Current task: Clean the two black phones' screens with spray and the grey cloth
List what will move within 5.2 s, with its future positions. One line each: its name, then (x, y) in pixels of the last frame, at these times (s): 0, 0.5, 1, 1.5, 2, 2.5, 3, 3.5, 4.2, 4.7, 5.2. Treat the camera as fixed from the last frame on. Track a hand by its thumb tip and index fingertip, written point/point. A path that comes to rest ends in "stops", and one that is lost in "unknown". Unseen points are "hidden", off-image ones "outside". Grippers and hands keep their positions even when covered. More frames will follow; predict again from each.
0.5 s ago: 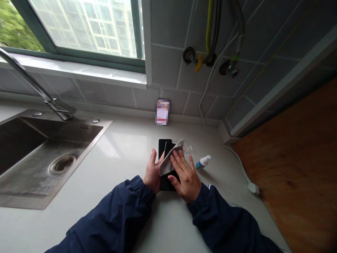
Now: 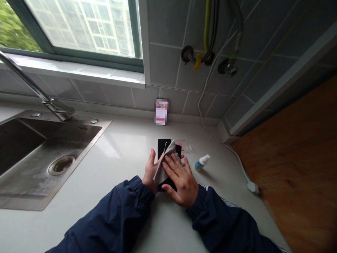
grey cloth: (166, 164) (166, 164) (175, 156) (176, 156) (176, 159) (175, 159) (175, 159) (170, 160) (173, 159) (178, 157) (177, 159)
left hand: (155, 149)/(176, 147) (158, 150)/(178, 151) (163, 151)/(179, 150) (163, 151)/(180, 152) (163, 151)/(179, 150) (161, 151)/(177, 148) (161, 150)/(178, 149) (160, 150)/(177, 150) (162, 151)/(177, 150) stops
right hand: (163, 187)/(163, 162) (162, 192)/(161, 164) (167, 181)/(172, 155) (168, 177)/(174, 153) (168, 177)/(173, 153) (170, 174)/(172, 154) (169, 177)/(172, 154) (166, 181)/(167, 157) (168, 178)/(172, 155) (170, 175)/(176, 152) (170, 174)/(176, 152)

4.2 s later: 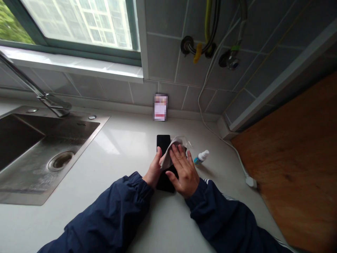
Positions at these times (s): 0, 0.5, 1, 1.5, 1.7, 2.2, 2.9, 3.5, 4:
black phone: (174, 161) (176, 159) (175, 160) (174, 159) (170, 158) (167, 158) (162, 155) (157, 154) (161, 154)
grey cloth: (172, 155) (177, 153) (176, 154) (176, 153) (170, 156) (162, 163) (159, 167) (163, 163) (158, 167)
left hand: (161, 147)/(176, 146) (163, 147)/(179, 145) (162, 146)/(178, 144) (160, 144)/(175, 141) (157, 144)/(173, 142) (150, 142)/(171, 141) (145, 140)/(166, 138) (139, 141)/(163, 138) (143, 141)/(166, 139)
right hand: (166, 174)/(170, 151) (169, 170)/(175, 148) (169, 169)/(175, 148) (169, 168)/(174, 147) (165, 174)/(167, 152) (160, 184)/(159, 161) (155, 199)/(153, 172) (164, 181)/(159, 167) (152, 204)/(150, 176)

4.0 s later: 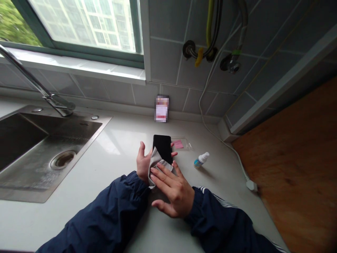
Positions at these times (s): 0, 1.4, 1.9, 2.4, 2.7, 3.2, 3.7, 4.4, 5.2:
black phone: (162, 155) (173, 161) (172, 161) (167, 158) (164, 155) (162, 156) (162, 158) (171, 161) (168, 161)
grey cloth: (158, 168) (176, 154) (168, 160) (162, 174) (160, 178) (162, 170) (167, 173) (175, 154) (163, 174)
left hand: (143, 142)/(166, 140) (160, 145)/(179, 144) (159, 147)/(173, 148) (150, 143)/(174, 147) (146, 142)/(170, 142) (146, 142)/(170, 144) (157, 145)/(174, 147) (166, 148)/(179, 151) (154, 144)/(177, 150)
right hand: (152, 204)/(150, 177) (171, 167)/(178, 147) (161, 183)/(164, 157) (155, 206)/(152, 177) (156, 207)/(150, 187) (160, 202)/(154, 186) (170, 193)/(160, 172) (171, 169)/(176, 147) (158, 206)/(155, 174)

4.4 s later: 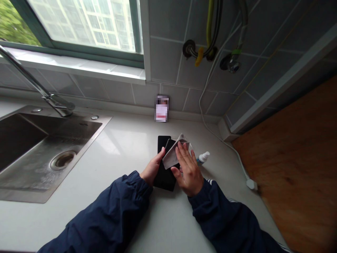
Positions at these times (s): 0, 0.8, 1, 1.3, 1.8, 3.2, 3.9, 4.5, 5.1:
black phone: (171, 160) (169, 160) (167, 159) (166, 158) (172, 160) (168, 159) (164, 156) (167, 161) (165, 161)
grey cloth: (175, 154) (163, 174) (163, 176) (162, 178) (168, 162) (162, 169) (159, 170) (172, 163) (173, 163)
left hand: (166, 148)/(179, 150) (154, 144)/(178, 150) (151, 143)/(174, 146) (148, 142)/(172, 142) (155, 145)/(178, 147) (150, 144)/(175, 145) (146, 143)/(167, 141) (151, 143)/(174, 143) (150, 143)/(171, 142)
right hand: (171, 168)/(177, 146) (159, 205)/(155, 173) (159, 209)/(154, 180) (159, 203)/(153, 181) (167, 177)/(163, 159) (160, 189)/(157, 168) (158, 207)/(151, 184) (174, 175)/(166, 160) (171, 171)/(165, 161)

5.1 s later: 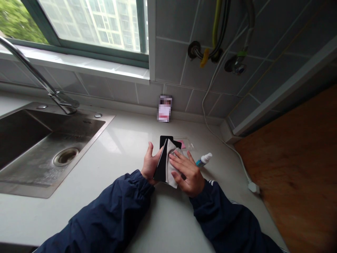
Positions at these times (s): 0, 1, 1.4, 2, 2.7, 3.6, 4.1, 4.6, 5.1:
grey cloth: (175, 163) (178, 156) (166, 173) (178, 156) (164, 170) (164, 168) (162, 171) (167, 163) (171, 157)
right hand: (173, 172)/(168, 161) (178, 166)/(174, 150) (163, 194)/(159, 170) (175, 169)/(176, 149) (160, 205)/(156, 177) (163, 192)/(158, 176) (170, 190)/(162, 183) (171, 182)/(163, 176) (171, 175)/(167, 159)

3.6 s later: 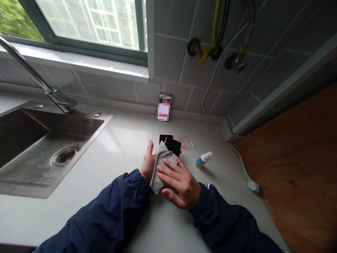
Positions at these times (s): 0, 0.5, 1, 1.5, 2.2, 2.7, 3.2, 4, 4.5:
grey cloth: (164, 167) (162, 170) (167, 162) (170, 156) (163, 173) (163, 172) (174, 159) (164, 172) (163, 168)
left hand: (153, 141)/(178, 146) (149, 140)/(177, 146) (150, 141)/(175, 143) (154, 141)/(174, 141) (158, 143)/(178, 147) (154, 140)/(176, 143) (161, 141)/(181, 144) (159, 142)/(179, 146) (150, 139)/(172, 138)
right hand: (163, 191)/(158, 175) (170, 189)/(161, 182) (170, 181)/(163, 175) (170, 175)/(167, 158) (159, 191)/(160, 162) (158, 196)/(156, 170) (171, 169)/(173, 150) (159, 189)/(160, 162) (156, 199)/(153, 173)

